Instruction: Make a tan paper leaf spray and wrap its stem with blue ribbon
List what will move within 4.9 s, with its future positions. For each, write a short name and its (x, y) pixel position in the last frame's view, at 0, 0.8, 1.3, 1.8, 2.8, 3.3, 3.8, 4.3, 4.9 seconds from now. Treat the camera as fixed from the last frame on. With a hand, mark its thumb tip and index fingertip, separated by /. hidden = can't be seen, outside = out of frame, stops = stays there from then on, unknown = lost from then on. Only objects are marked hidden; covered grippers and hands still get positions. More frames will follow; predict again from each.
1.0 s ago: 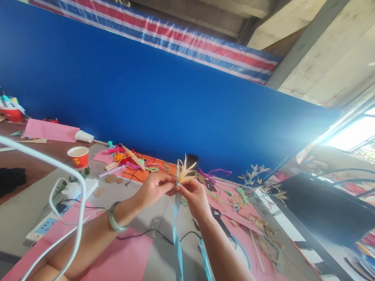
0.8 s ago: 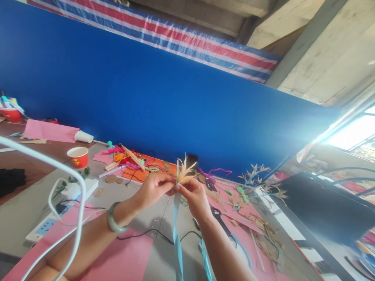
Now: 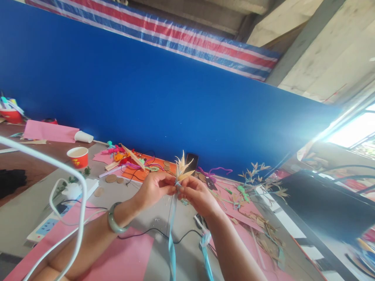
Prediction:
tan paper leaf spray on wire stem: (180, 173) (181, 176) (180, 174) (177, 171) (175, 171) (170, 175) (169, 172) stops
light blue ribbon: (171, 236) (179, 237) (184, 234) (182, 231) (182, 231) (186, 234) (192, 234) (190, 242) (184, 239)
left hand: (182, 189)/(180, 183) (180, 195)/(181, 186) (181, 190)/(179, 181) (179, 184)/(175, 178) (177, 183)/(175, 180) (172, 187)/(170, 188) (172, 180)/(171, 184) (170, 180)/(169, 185) (174, 183)/(172, 184)
right hand: (179, 188)/(184, 188) (182, 182)/(182, 189) (178, 188)/(181, 189) (175, 181)/(176, 185) (173, 180)/(174, 186) (170, 187)/(174, 193) (171, 184)/(174, 188) (173, 185)/(172, 191) (173, 184)/(173, 191)

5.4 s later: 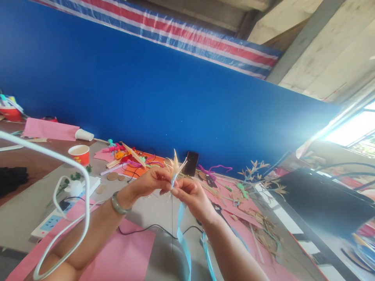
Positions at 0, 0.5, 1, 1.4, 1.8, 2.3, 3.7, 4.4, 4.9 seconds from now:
light blue ribbon: (180, 233) (190, 233) (192, 245) (179, 234) (179, 233) (188, 240) (186, 238) (181, 232) (185, 233)
left hand: (173, 187)/(172, 187) (178, 176)/(172, 180) (175, 174)/(171, 178) (173, 181)/(172, 186) (175, 180)/(170, 182) (175, 175)/(170, 178) (177, 176)/(172, 179) (173, 178)/(171, 181) (173, 177)/(170, 180)
right hand: (172, 188)/(175, 193) (176, 181)/(177, 187) (177, 180)/(173, 185) (172, 183)/(174, 189) (173, 182)/(176, 187) (177, 182)/(174, 185) (175, 184)/(175, 189) (174, 183)/(180, 185) (173, 182)/(173, 186)

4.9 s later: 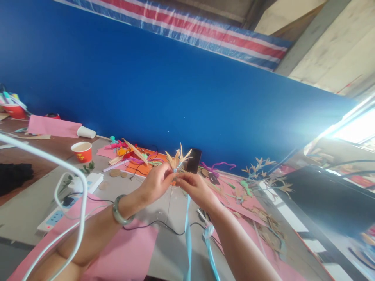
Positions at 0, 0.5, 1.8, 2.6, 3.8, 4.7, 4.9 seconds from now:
light blue ribbon: (187, 230) (189, 236) (186, 224) (180, 225) (180, 225) (189, 228) (192, 230)
left hand: (176, 174)/(172, 177) (174, 174)/(172, 176) (182, 174)/(176, 177) (178, 175)/(177, 179) (180, 172)/(177, 175) (180, 181)/(178, 181) (179, 181)/(177, 182)
right hand: (176, 179)/(176, 183) (176, 181)/(176, 185) (176, 179)/(179, 185) (176, 180)/(180, 185) (176, 177)/(178, 183) (181, 180)/(183, 186) (179, 184)/(184, 185)

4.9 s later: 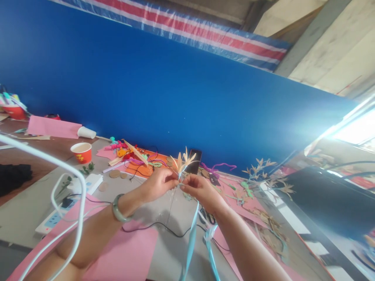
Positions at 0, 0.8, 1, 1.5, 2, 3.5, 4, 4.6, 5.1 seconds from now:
tan paper leaf spray on wire stem: (180, 167) (177, 163) (176, 162) (176, 162) (180, 163) (178, 160) (183, 158) (180, 161) (179, 167)
light blue ribbon: (193, 233) (186, 234) (185, 233) (180, 233) (179, 234) (184, 232) (180, 228) (181, 228) (189, 232)
right hand: (179, 185)/(185, 187) (179, 184)/(181, 190) (178, 183)/(181, 190) (177, 180)/(179, 186) (177, 183)/(182, 189) (176, 179)/(178, 183) (177, 179)/(180, 184) (180, 176)/(178, 185) (178, 184)/(181, 190)

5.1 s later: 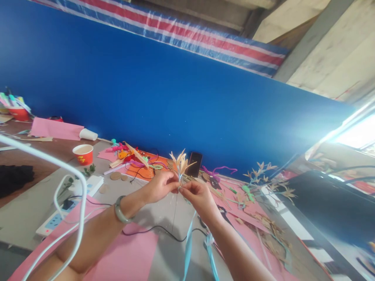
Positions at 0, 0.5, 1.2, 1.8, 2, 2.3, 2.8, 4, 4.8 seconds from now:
tan paper leaf spray on wire stem: (180, 169) (177, 163) (181, 162) (175, 162) (176, 161) (184, 163) (178, 162) (185, 163) (185, 164)
light blue ribbon: (190, 236) (188, 235) (180, 238) (189, 237) (187, 236) (185, 236) (193, 235) (192, 236) (199, 243)
left hand: (183, 185)/(179, 186) (178, 178)/(177, 180) (183, 181)/(183, 183) (184, 180)/(175, 181) stops
right hand: (179, 187)/(182, 193) (178, 182)/(178, 188) (178, 184)/(181, 190) (178, 184)/(179, 189) (178, 183)/(179, 188) (179, 183)/(183, 189) (178, 181)/(180, 187) (182, 181)/(183, 184) (185, 183)/(185, 189)

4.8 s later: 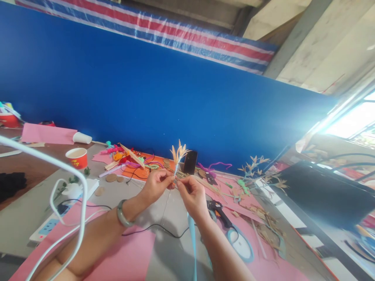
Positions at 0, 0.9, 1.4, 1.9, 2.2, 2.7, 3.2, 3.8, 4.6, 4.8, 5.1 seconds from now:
tan paper leaf spray on wire stem: (178, 162) (184, 174) (167, 173) (165, 172) (165, 173) (166, 173) (165, 174) (168, 174) stops
light blue ribbon: (193, 237) (209, 253) (197, 232) (181, 235) (174, 231) (168, 229) (167, 227) (168, 225) (174, 226) (174, 227) (179, 226)
small tan paper leaf sprig: hidden hidden hidden hidden (190, 178) (169, 176) (169, 177) (171, 178) stops
left hand: (178, 175)/(175, 183) (180, 188)/(176, 195) (168, 187)/(165, 194) (166, 186)/(164, 193) (166, 186)/(165, 193) (167, 186)/(166, 193) (167, 186)/(168, 192) (168, 187)/(168, 194) (171, 194)/(172, 193) stops
right hand: (178, 180)/(178, 186) (189, 194)/(188, 198) (221, 190)/(223, 197) unknown

